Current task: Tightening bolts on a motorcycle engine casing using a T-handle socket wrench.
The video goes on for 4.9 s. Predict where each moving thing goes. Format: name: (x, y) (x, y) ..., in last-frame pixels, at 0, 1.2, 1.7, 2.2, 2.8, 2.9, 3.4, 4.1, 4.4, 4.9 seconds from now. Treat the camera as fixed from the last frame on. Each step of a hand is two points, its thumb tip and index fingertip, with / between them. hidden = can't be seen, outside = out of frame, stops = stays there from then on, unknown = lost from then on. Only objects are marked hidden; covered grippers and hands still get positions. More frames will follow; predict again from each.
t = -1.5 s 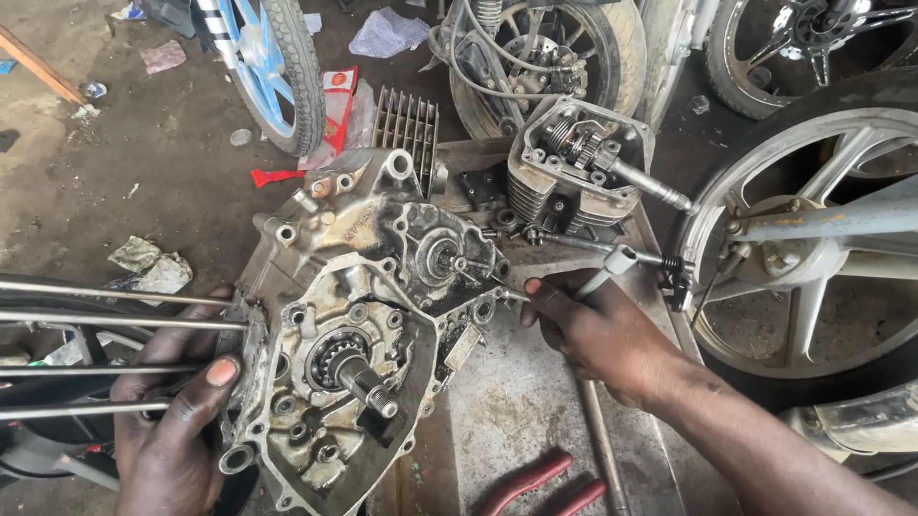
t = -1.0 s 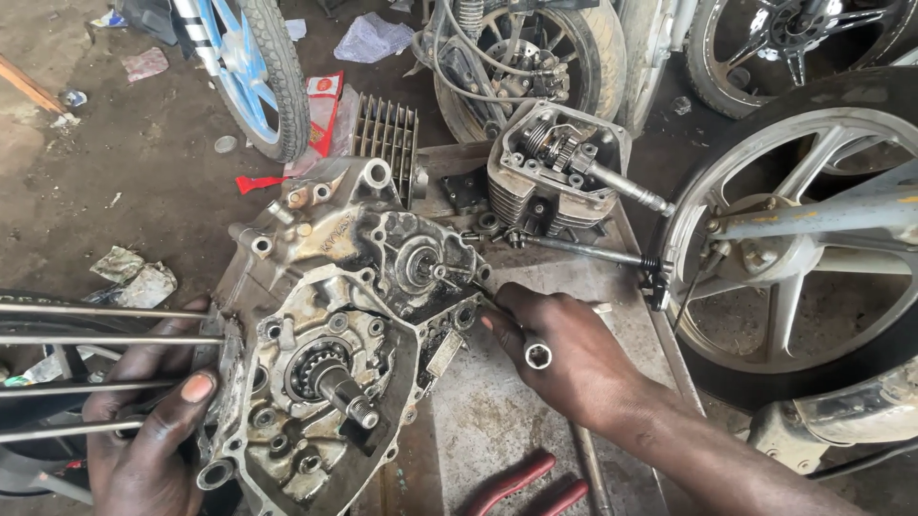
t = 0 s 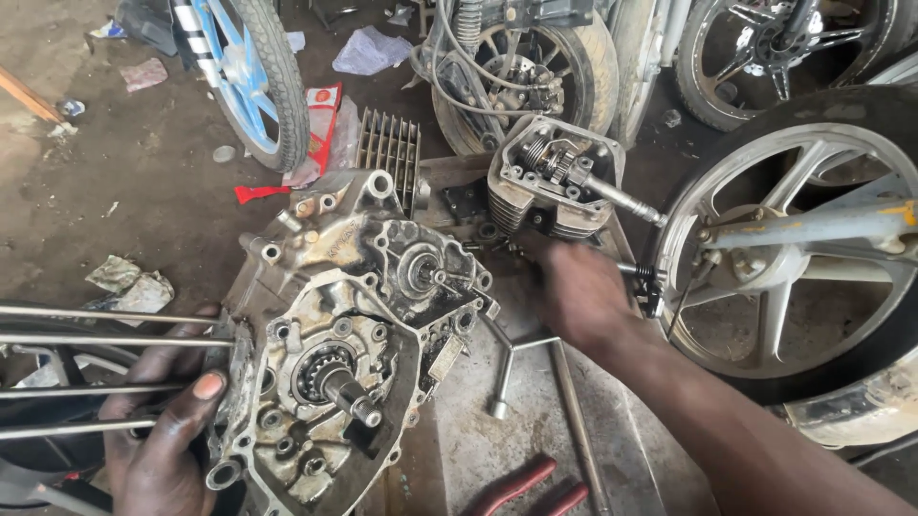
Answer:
short flanged metal bolt: hidden (510, 272) (412, 372) (397, 411) (322, 489) (324, 480) (285, 474) hidden hidden hidden
left hand: (215, 380)/(197, 313) (223, 366)/(212, 313) (240, 369)/(216, 331) (249, 369)/(234, 349) (221, 379)/(207, 365) (226, 379)/(211, 365) (229, 382)/(211, 369) stops
right hand: (539, 269)/(510, 255) (525, 291)/(506, 267) (432, 398)/(437, 353) (402, 444)/(434, 405) outside/(338, 501) (324, 504)/(342, 489) (297, 475)/(295, 475) (293, 474)/(299, 444) (294, 483)/(295, 445) (332, 464)/(297, 440)

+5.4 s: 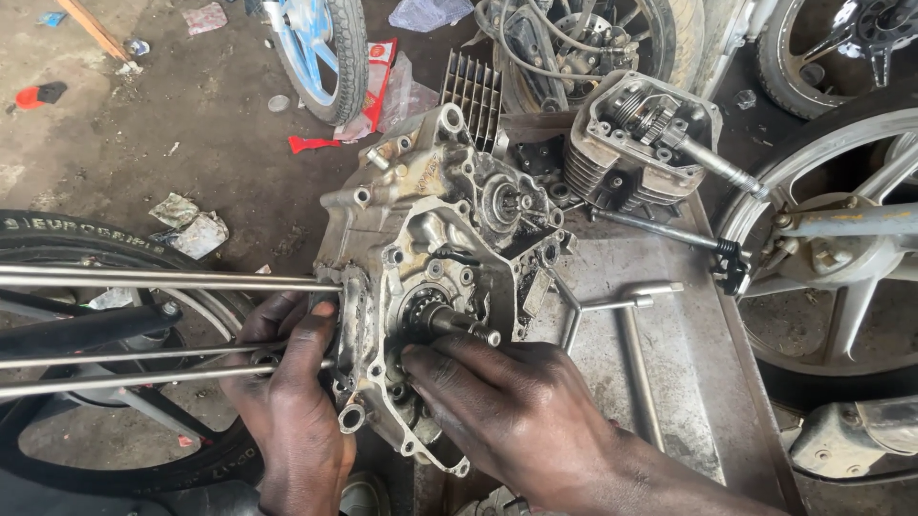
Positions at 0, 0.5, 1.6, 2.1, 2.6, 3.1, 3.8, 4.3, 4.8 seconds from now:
T-handle socket wrench: (579, 308) (579, 308) (579, 308) (579, 308) (579, 308) (579, 308) (579, 324) (640, 253) (619, 290)
right hand: (422, 395)/(409, 363) (400, 392)/(429, 383) (403, 395)/(446, 389) (403, 399)/(437, 371) (417, 403)/(427, 368) (544, 376)/(555, 416) (599, 323)/(565, 309) (636, 290)/(615, 248) (618, 305)/(639, 277)

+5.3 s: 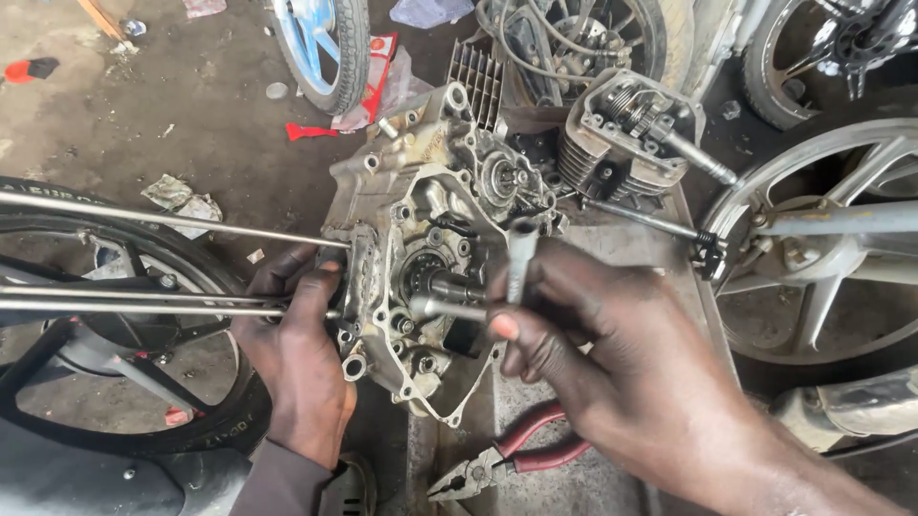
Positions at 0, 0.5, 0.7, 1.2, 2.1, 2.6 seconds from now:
T-handle socket wrench: (512, 308) (457, 330) (440, 338) (475, 338) (501, 363) (506, 364)
right hand: (494, 324)/(496, 317) (480, 351)/(458, 333) (452, 356)/(426, 338) (451, 310)/(434, 339) (561, 379)/(458, 322) (542, 377)/(462, 325)

